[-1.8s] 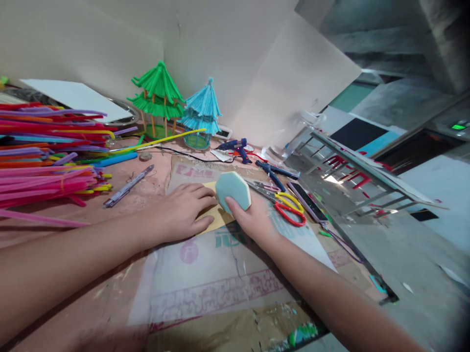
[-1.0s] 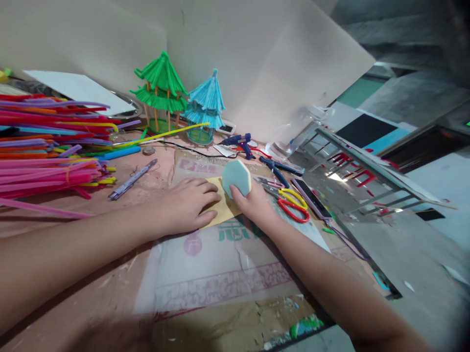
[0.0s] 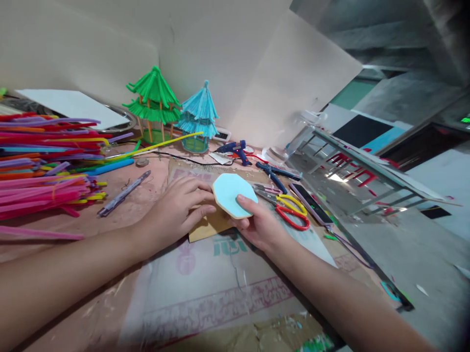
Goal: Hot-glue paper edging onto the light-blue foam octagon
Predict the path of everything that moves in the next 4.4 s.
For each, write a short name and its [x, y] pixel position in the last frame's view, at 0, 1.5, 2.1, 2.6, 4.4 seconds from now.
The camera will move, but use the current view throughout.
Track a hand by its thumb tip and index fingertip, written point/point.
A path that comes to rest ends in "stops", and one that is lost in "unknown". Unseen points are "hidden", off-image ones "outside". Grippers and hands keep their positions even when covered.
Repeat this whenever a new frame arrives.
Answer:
light-blue foam octagon: [235, 196] [228, 191] [228, 199] [234, 193] [288, 164]
left hand: [214, 206]/[218, 204] [219, 208]/[214, 206] [213, 197]/[203, 205] [213, 196]/[208, 213] [233, 175]/[226, 153]
right hand: [236, 196]/[232, 198] [241, 196]/[233, 197] [236, 200]/[231, 195] [232, 205]/[228, 202] [285, 166]/[278, 169]

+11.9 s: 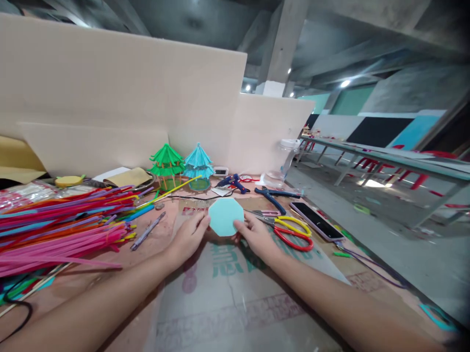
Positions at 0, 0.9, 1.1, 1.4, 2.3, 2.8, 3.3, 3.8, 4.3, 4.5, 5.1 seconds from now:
light-blue foam octagon: [226, 217] [214, 187] [228, 184] [237, 190] [219, 222] [216, 224] [211, 215] [212, 216] [204, 205] [204, 203] [218, 216]
left hand: [211, 217]/[209, 229] [271, 252]/[279, 231] [269, 254]/[284, 231] [214, 217]/[223, 211] [210, 215]/[208, 223] [209, 215]/[205, 224] [206, 210]/[204, 217] [207, 211]/[203, 217] [196, 205]/[196, 210] [196, 206]/[197, 209] [208, 213]/[204, 223]
right hand: [233, 217]/[230, 216] [234, 193]/[224, 194] [240, 178]/[228, 178] [239, 197]/[235, 195] [226, 219]/[226, 216] [226, 243]/[215, 221] [225, 231]/[224, 203] [224, 229]/[219, 204] [228, 259]/[212, 249] [229, 290]/[209, 281] [230, 216]/[226, 219]

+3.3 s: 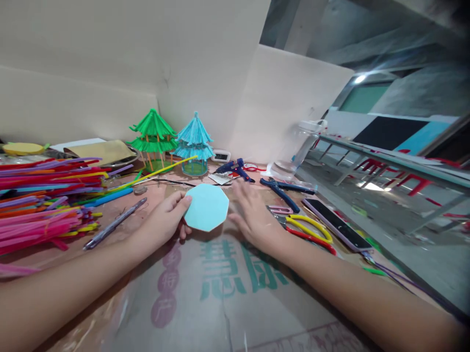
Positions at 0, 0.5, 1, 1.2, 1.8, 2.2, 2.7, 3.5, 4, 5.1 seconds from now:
light-blue foam octagon: [206, 206] [207, 209] [198, 192] [198, 190] [216, 210] [216, 220] [215, 222] [209, 219] [207, 218] [220, 217]
left hand: [199, 199]/[196, 208] [201, 201]/[195, 209] [186, 192]/[186, 198] [186, 192]/[187, 197] [201, 204]/[195, 218] [208, 209]/[207, 207] [207, 212]/[206, 205] [200, 203]/[201, 203] [199, 203]/[200, 202] [221, 245]/[225, 201]
right hand: [224, 231]/[225, 191] [223, 228]/[218, 193] [229, 288]/[203, 258] [226, 351]/[193, 315] [233, 210]/[226, 214] [228, 216]/[223, 222] [225, 221]/[222, 221] [220, 250]/[210, 207] [222, 227]/[216, 196] [233, 209]/[223, 207]

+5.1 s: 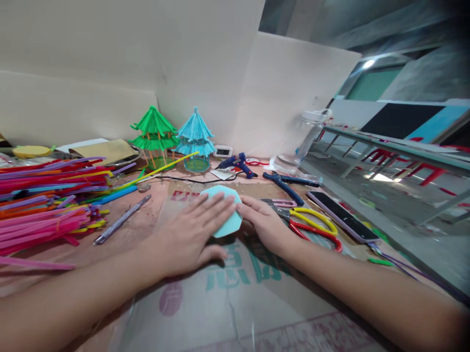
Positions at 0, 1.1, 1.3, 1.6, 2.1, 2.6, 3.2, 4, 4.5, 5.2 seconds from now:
light-blue foam octagon: [222, 211] [214, 187] [214, 187] [214, 187] [214, 182] [221, 218] [222, 221] [221, 232] [212, 235] [212, 235]
dark-blue hot glue gun: [236, 161] [236, 161] [236, 161] [236, 161] [236, 161] [236, 161] [236, 161] [236, 161] [235, 162] [275, 190]
left hand: [224, 238]/[227, 196] [202, 210]/[207, 207] [193, 199]/[205, 185] [210, 189]/[216, 175] [218, 174]/[214, 170] [223, 213]/[218, 199] [215, 203]/[215, 201] [217, 252]/[234, 253] [220, 266]/[213, 236] [219, 265]/[210, 244]
right hand: [234, 203]/[224, 202] [240, 197]/[234, 192] [241, 198]/[237, 186] [234, 203]/[230, 195] [241, 195]/[238, 186] [233, 205]/[224, 202] [235, 204]/[228, 220] [257, 182]/[256, 167] [235, 174]/[240, 169] [257, 200]/[253, 198]

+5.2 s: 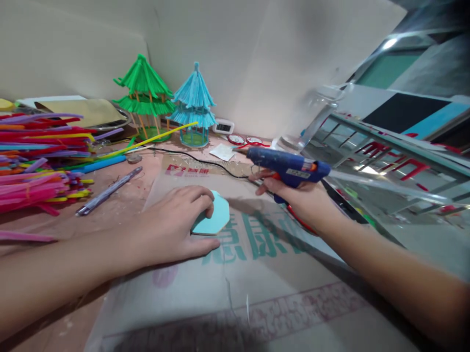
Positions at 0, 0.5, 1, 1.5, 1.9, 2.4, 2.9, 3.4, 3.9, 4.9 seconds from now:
light-blue foam octagon: [208, 212] [208, 212] [209, 213] [211, 212] [208, 217] [208, 214] [208, 214] [212, 204] [215, 190] [214, 195]
dark-blue hot glue gun: [288, 166] [277, 182] [273, 184] [274, 182] [274, 184] [283, 133] [243, 143] stops
left hand: [217, 241]/[207, 221] [220, 237]/[209, 218] [212, 221]/[209, 217] [217, 234]/[215, 206] [213, 215]/[213, 213] [213, 238]/[218, 202] [214, 235]/[216, 201] [216, 230]/[218, 189] [220, 223]/[221, 189] [215, 217]/[221, 198]
right hand: [263, 177]/[258, 176] [257, 191]/[255, 193] [254, 194]/[252, 198] [254, 193]/[253, 196] [254, 193]/[252, 195] [267, 142]/[264, 151] [237, 154]/[244, 153] [253, 164]/[255, 170] [221, 206]/[218, 196] [214, 212]/[212, 193]

